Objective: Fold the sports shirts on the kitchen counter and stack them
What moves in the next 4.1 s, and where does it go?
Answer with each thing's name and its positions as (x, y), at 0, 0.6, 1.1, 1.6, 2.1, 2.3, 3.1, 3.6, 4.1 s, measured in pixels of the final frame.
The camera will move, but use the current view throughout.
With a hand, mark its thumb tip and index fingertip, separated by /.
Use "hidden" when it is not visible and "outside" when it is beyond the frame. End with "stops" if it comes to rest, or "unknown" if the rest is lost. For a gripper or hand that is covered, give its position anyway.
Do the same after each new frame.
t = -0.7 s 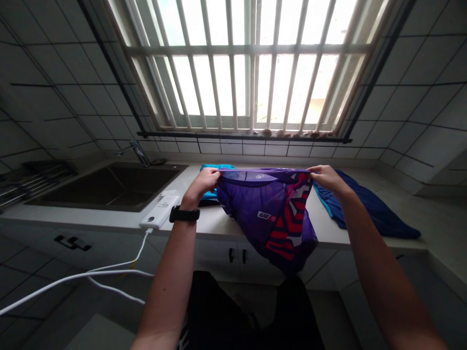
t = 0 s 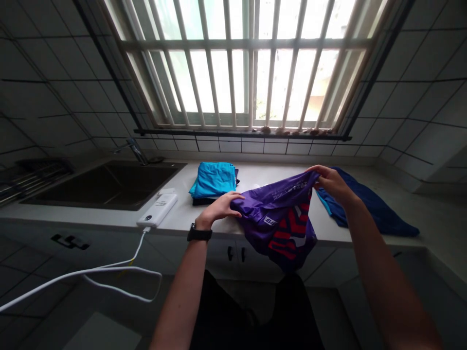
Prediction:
purple sports shirt with pink striped sleeve: (279, 220) (267, 205) (273, 218) (274, 214) (278, 210) (278, 209) (279, 204) (272, 204) (270, 202)
left hand: (242, 212)/(242, 203) (193, 140)/(193, 142) (242, 190)/(244, 173) (239, 209)/(241, 208) (253, 213)/(250, 209) (258, 193)/(260, 193) (253, 195)/(255, 186) (251, 209)/(245, 194) (255, 211)/(254, 205)
right hand: (309, 178)/(306, 176) (325, 159)/(323, 154) (286, 191)/(283, 182) (281, 195)/(282, 190) (280, 228)/(280, 215) (278, 217)/(277, 206) (277, 234)/(271, 226) (281, 229)/(280, 214) (283, 219)/(278, 218)

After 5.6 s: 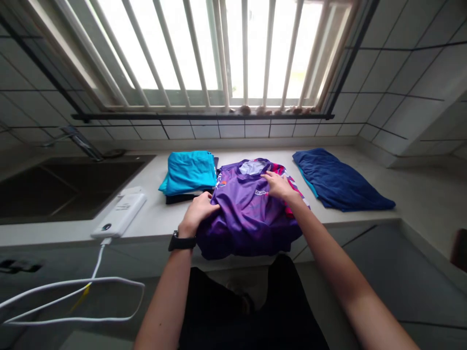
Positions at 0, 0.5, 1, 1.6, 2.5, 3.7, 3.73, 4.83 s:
purple sports shirt with pink striped sleeve: (250, 208) (256, 207) (253, 208) (256, 209) (260, 210) stops
right hand: (267, 191)/(261, 177) (272, 183)/(273, 170) (273, 184)/(280, 175) (306, 185)/(302, 178) (307, 185)/(306, 176) (307, 186)/(308, 177) (307, 188)/(306, 180) (280, 187)/(279, 182)

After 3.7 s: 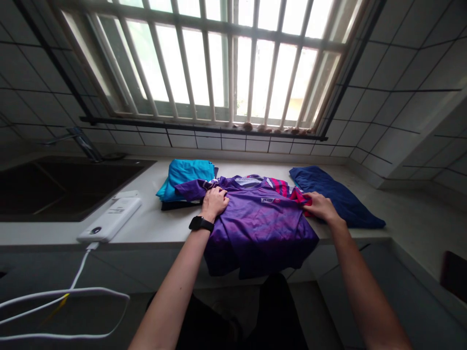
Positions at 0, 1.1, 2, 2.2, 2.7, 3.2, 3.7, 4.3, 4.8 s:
left hand: (225, 197)/(227, 195) (225, 198)/(227, 194) (225, 193)/(226, 186) (197, 189)/(181, 181) (234, 186)/(227, 193) (205, 184)/(206, 187) (183, 178)/(173, 173) (229, 198)/(229, 197) (234, 186)/(233, 187)
right hand: (302, 203)/(301, 196) (277, 201)/(276, 196) (268, 190)/(269, 188) (268, 189)/(268, 189) (269, 191)/(268, 188) (269, 191)/(268, 188) (268, 192)/(268, 188) (268, 190)/(264, 191) (265, 188)/(262, 183)

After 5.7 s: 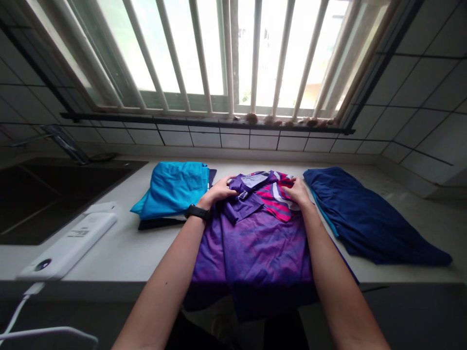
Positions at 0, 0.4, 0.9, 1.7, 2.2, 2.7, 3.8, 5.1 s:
purple sports shirt with pink striped sleeve: (263, 239) (263, 239) (263, 243) (264, 245) (265, 255) (262, 226) (269, 232) (267, 230)
left hand: (239, 194)/(239, 179) (229, 187)/(241, 179) (235, 196)/(241, 185) (209, 197)/(219, 201) (235, 244)/(239, 234) (240, 202)/(244, 197) (237, 262)/(242, 239) (237, 226)/(238, 216)
right hand: (282, 186)/(290, 180) (289, 180)/(288, 182) (275, 193)/(273, 184) (316, 196)/(322, 203) (290, 241)/(283, 227) (279, 198)/(276, 191) (316, 233)/(302, 223) (278, 207)/(280, 203)

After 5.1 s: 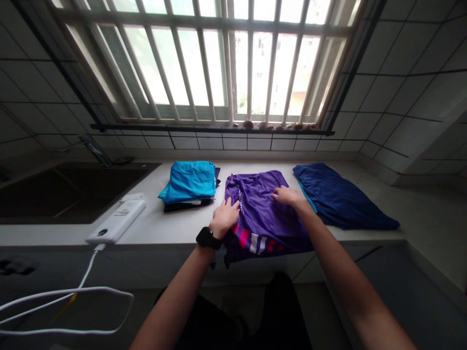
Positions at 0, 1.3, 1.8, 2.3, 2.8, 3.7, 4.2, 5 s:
purple sports shirt with pink striped sleeve: (263, 213) (263, 206) (259, 205) (253, 219) (256, 213) (252, 213) (244, 208) (198, 174)
left hand: (238, 209)/(238, 203) (242, 193)/(245, 181) (251, 226)/(257, 214) (230, 258)/(247, 231) (229, 213)/(231, 208) (246, 216)/(246, 205) (227, 209)/(218, 196) (185, 185)/(190, 178)
right hand: (271, 195)/(273, 193) (281, 196)/(278, 183) (268, 217)/(272, 207) (284, 256)/(268, 229) (273, 211)/(275, 197) (254, 215)/(256, 202) (255, 199)/(253, 183) (185, 180)/(188, 171)

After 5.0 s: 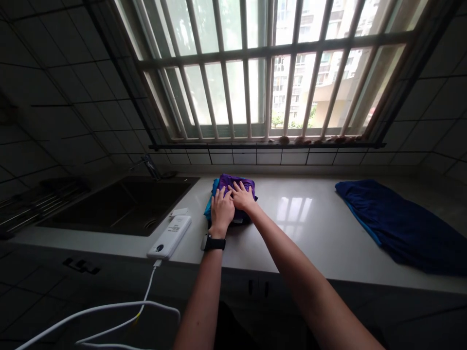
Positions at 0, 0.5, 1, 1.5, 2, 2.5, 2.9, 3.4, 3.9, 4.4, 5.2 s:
purple sports shirt with pink striped sleeve: (236, 190) (234, 195) (234, 195) (234, 195) (235, 192) (234, 186) (218, 176) (232, 186) (227, 164) (228, 195) (222, 198)
turquoise sports shirt: (212, 197) (212, 197) (212, 197) (212, 197) (212, 197) (236, 202) (226, 187) (240, 200) (234, 181) (245, 203) (243, 200)
left hand: (228, 201)/(232, 194) (245, 212)/(251, 203) (318, 257)/(315, 259) (248, 220)/(246, 203) (243, 212)/(246, 201) (230, 199)/(234, 195) (213, 189)/(209, 185) (234, 198)/(235, 190) (221, 175)/(220, 168) (229, 214)/(234, 205) (241, 187)/(236, 184)
right hand: (227, 196)/(228, 186) (236, 205)/(233, 194) unknown

